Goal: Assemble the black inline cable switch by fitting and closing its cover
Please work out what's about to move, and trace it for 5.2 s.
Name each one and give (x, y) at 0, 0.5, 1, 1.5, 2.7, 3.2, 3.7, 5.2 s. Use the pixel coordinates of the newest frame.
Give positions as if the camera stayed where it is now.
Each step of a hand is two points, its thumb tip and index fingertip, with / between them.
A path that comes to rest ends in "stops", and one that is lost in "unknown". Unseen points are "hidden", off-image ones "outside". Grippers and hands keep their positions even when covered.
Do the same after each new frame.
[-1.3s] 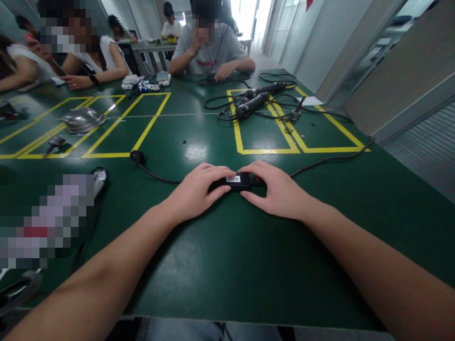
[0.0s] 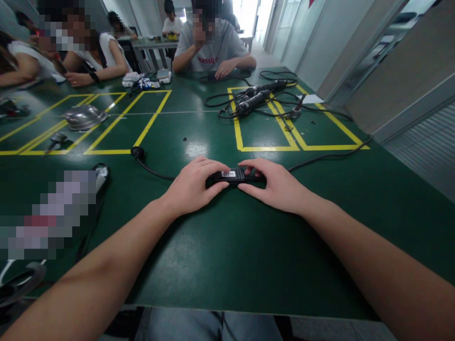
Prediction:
black switch cover with white label: (230, 175) (212, 162) (212, 160) (212, 160) (223, 163) (228, 177) (231, 178) (216, 163)
left hand: (227, 182)/(230, 176) (211, 168)/(210, 168) (218, 181)/(214, 181) (214, 177)/(214, 180) (216, 171)/(225, 163) (224, 186)/(233, 177) (225, 187)/(233, 175) (217, 178)/(213, 179)
right hand: (238, 186)/(235, 171) (241, 181)/(245, 180) (242, 181)/(244, 181) (245, 177)/(245, 180) (241, 182)/(240, 152) (236, 186)/(235, 177) (238, 187)/(236, 177) (242, 182)/(245, 181)

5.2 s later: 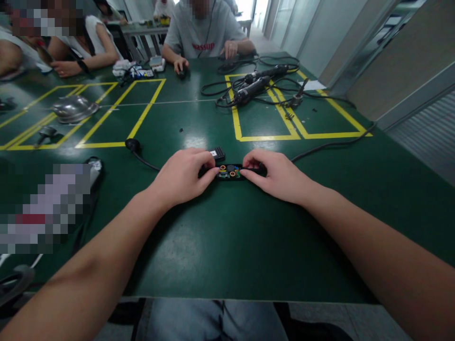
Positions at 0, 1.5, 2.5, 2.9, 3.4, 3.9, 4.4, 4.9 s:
black switch cover with white label: (214, 154) (214, 154) (212, 156) (213, 159) (217, 152) (228, 169) stops
left hand: (215, 169)/(211, 170) (215, 170)/(213, 175) (209, 158)/(214, 156) (214, 163)/(212, 156) (213, 159)/(215, 143) (227, 179)/(232, 164) (229, 176)/(234, 161) (230, 179)/(236, 167)
right hand: (240, 172)/(244, 172) (243, 171)/(245, 174) (241, 171)/(236, 164) (241, 171)/(235, 162) (240, 172)/(237, 143) (234, 176)/(234, 168) stops

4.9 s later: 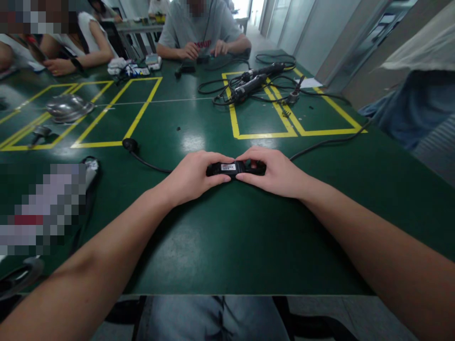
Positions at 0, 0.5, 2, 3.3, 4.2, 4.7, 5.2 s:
black switch cover with white label: (229, 168) (226, 159) (208, 150) (229, 169) (204, 150) stops
left hand: (228, 178)/(234, 165) (224, 164)/(224, 156) (213, 170)/(208, 174) (222, 178)/(230, 166) (199, 153)/(195, 157) (214, 173)/(211, 173) (216, 170)/(211, 171)
right hand: (235, 177)/(231, 168) (234, 176)/(232, 157) (239, 170)/(241, 173) (236, 166)/(230, 163) (241, 171)/(245, 168) stops

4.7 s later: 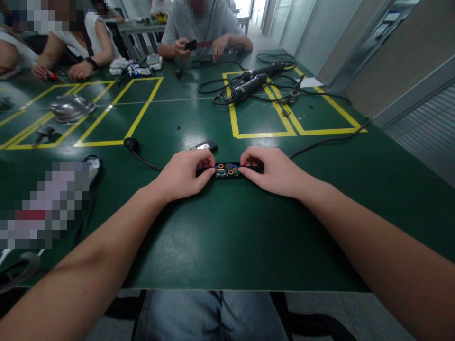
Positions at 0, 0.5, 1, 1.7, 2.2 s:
left hand: (213, 171)/(211, 172) (215, 168)/(211, 170) (212, 167)/(211, 170) (213, 166)/(212, 168) (201, 155)/(202, 149)

